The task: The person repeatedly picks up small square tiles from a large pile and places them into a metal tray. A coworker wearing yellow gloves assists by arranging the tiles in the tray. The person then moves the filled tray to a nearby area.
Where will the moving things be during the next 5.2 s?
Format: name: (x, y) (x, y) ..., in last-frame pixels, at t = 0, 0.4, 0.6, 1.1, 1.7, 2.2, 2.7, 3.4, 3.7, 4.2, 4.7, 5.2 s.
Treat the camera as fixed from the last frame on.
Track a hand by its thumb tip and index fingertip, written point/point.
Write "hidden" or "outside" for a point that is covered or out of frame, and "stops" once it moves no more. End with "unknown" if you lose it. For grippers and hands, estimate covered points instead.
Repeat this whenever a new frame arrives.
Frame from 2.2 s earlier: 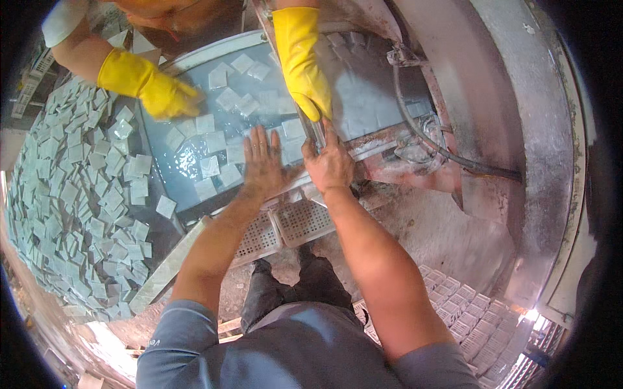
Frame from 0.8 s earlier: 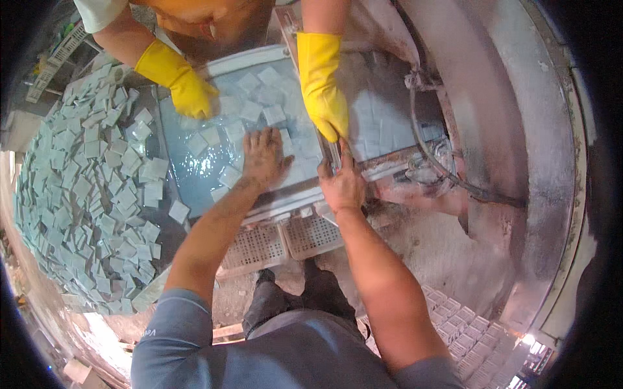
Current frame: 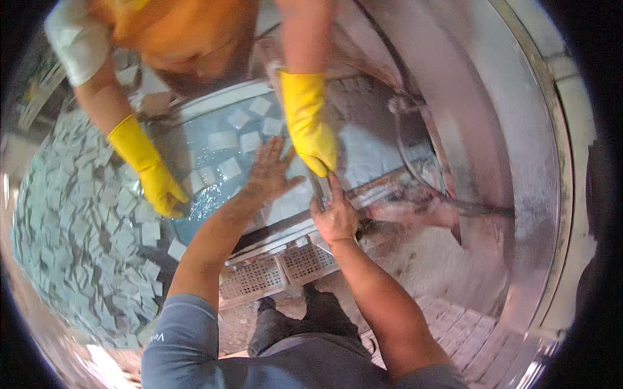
bunch of small square tiles: (265, 156) (257, 141) (243, 135) (255, 141) (252, 147) (256, 155) (230, 150) (248, 141) (234, 142) (235, 158) (232, 141) (228, 176)
left hand: (299, 177)/(290, 141) (300, 161)/(292, 126) (274, 138)/(262, 108) (293, 140)/(283, 109) (291, 145)/(281, 118) (300, 163)/(278, 137) (258, 130)/(225, 118) (288, 143)/(266, 114) (267, 127)/(237, 108) (264, 154)/(247, 129) (257, 131)/(239, 108) (236, 172)/(227, 150)
right hand: (312, 198)/(332, 173) (304, 202)/(323, 178) (297, 198)/(319, 170) (300, 202)/(320, 174) (297, 200)/(316, 171) (308, 196)/(326, 170) (312, 196)/(331, 170) (315, 197)/(333, 173) (314, 195)/(331, 169) (317, 197)/(335, 173) (313, 196)/(330, 170) (313, 194)/(332, 168)

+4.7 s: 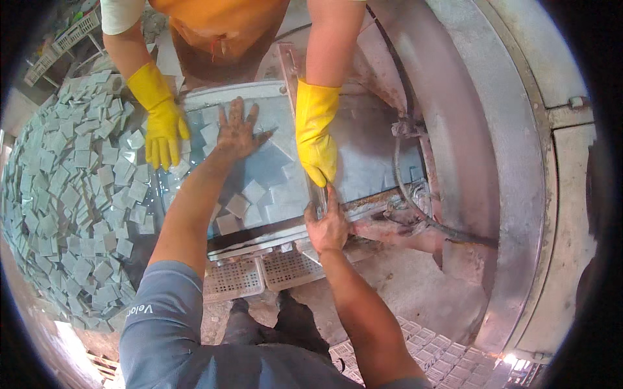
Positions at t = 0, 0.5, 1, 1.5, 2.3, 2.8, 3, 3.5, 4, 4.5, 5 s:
bunch of small square tiles: (241, 136) (232, 170) (240, 188) (240, 188) (238, 179) (262, 175) (266, 170) (229, 174) (263, 168) (273, 170) (253, 148)
small pale tile piece: hidden hidden (248, 100) (175, 238) hidden hidden hidden hidden hidden hidden hidden
left hand: (267, 132)/(253, 106) (239, 167)/(236, 144) (250, 100)/(245, 98) (183, 249)/(171, 228) (256, 200)/(252, 164) (286, 192)/(280, 155) (292, 171)/(288, 152) (227, 183)/(216, 156) (291, 180)/(281, 149) (303, 182)/(306, 154) (280, 151)/(267, 136)
right hand: (310, 205)/(331, 183) (311, 203)/(333, 182) (307, 204)/(329, 182) (311, 194)/(334, 171) (314, 225)/(336, 215) stops

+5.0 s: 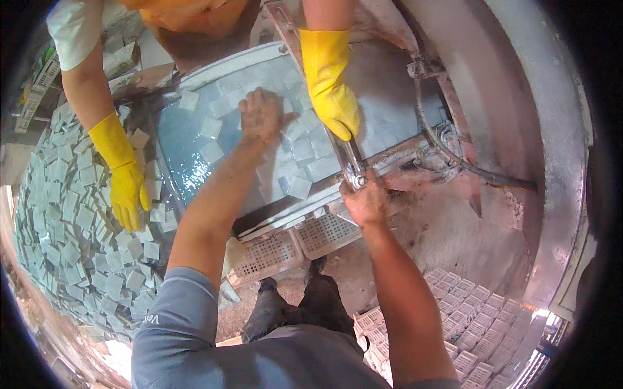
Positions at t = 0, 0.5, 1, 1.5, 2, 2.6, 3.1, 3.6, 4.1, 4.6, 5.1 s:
bunch of small square tiles: (263, 117) (284, 114) (235, 155) (282, 170) (244, 172) (239, 153) (263, 172) (248, 178) (237, 178) (263, 167) (262, 161)
left hand: (292, 114)/(275, 101) (307, 109)/(300, 88) (253, 164)/(235, 138) (310, 204)/(307, 171) (273, 202)/(261, 166) (251, 157)/(233, 134) (283, 209)/(284, 178) (276, 197)/(252, 166) (244, 176)/(230, 162) (294, 189)/(276, 155) (290, 164)/(259, 142)

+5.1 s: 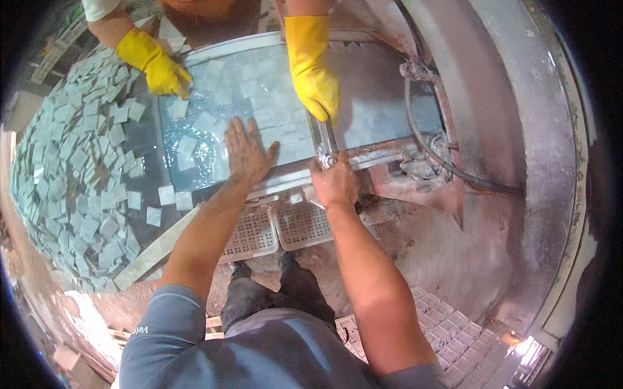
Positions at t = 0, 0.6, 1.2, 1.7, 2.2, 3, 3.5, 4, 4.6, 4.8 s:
bunch of small square tiles: (245, 136) (239, 137) (225, 149) (206, 142) (218, 150) (246, 118) (169, 193) (211, 146) (220, 148) (205, 150)
left hand: (273, 145)/(247, 120) (274, 149)/(247, 120) (256, 163)/(224, 138) (225, 149)/(204, 125) (238, 166)/(227, 134) (267, 134)/(262, 108) (178, 204)/(169, 176) (228, 155)/(219, 131) (243, 162)/(224, 133) (172, 221)/(159, 191)
right hand: (314, 164)/(336, 158) (321, 160)/(342, 154) (323, 163)/(345, 159) (327, 164)/(351, 158) (325, 162)/(346, 157) stops

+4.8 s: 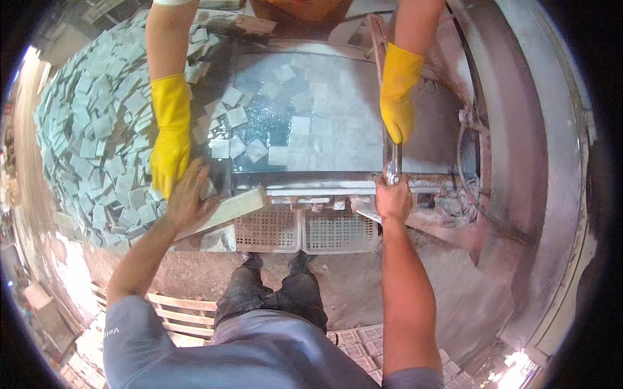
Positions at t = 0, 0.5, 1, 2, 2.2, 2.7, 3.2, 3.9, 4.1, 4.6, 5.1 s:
bunch of small square tiles: (273, 136) (264, 141) (265, 130) (272, 124) (277, 125) (238, 132) (275, 134) (242, 136) (249, 133) (301, 129) (298, 134)
left hand: (217, 196)/(214, 163) (279, 157)/(272, 125) (272, 143)/(274, 135) (299, 142)/(289, 109) (310, 147)/(289, 112) (254, 147)/(234, 119) (250, 174)/(251, 144) (242, 159)/(240, 129) (255, 156)/(264, 126) (327, 153)/(324, 118) (330, 159)/(323, 122)
right hand: (380, 176)/(397, 177) (380, 177)/(398, 176) (379, 178)/(397, 177) (379, 180)/(398, 179) (379, 178)/(398, 178) (377, 179)/(397, 178) (375, 180)/(394, 179) (373, 178)/(392, 178) (372, 176)/(390, 177) (368, 176)/(388, 175) (411, 93)/(415, 81)

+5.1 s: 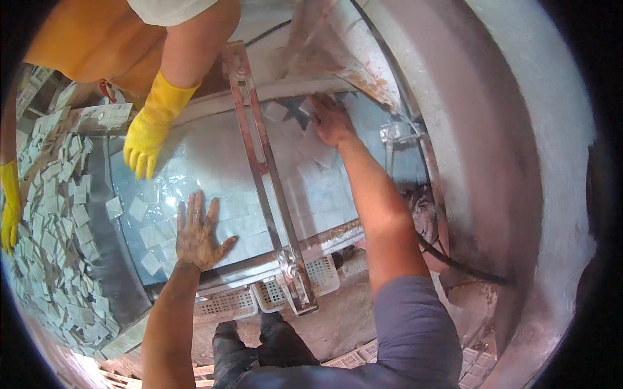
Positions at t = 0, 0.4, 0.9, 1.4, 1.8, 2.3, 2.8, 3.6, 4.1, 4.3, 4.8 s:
bunch of small square tiles: (190, 224) (190, 222) (196, 223) (195, 219) (196, 221) (202, 215) (222, 188) (251, 166) (224, 174) (172, 221) (189, 236)
left hand: (233, 238)/(213, 199) (235, 237)/(213, 198) (233, 237)/(213, 199) (236, 235)/(215, 196) (237, 235)/(215, 195) (242, 225)/(219, 187) (259, 204)/(251, 167) (289, 171)/(273, 142) (258, 181)/(234, 147) (202, 210)/(167, 187) (229, 247)/(195, 221)
right hand: (314, 117)/(317, 98) (317, 111)/(331, 99) (311, 121)/(317, 102) (325, 121)/(337, 104) (309, 139)/(324, 118) (338, 200)/(360, 188) (340, 203)/(360, 189) (344, 206)/(362, 192) (348, 200)/(363, 186) (348, 202)/(364, 188) (344, 194)/(360, 180)

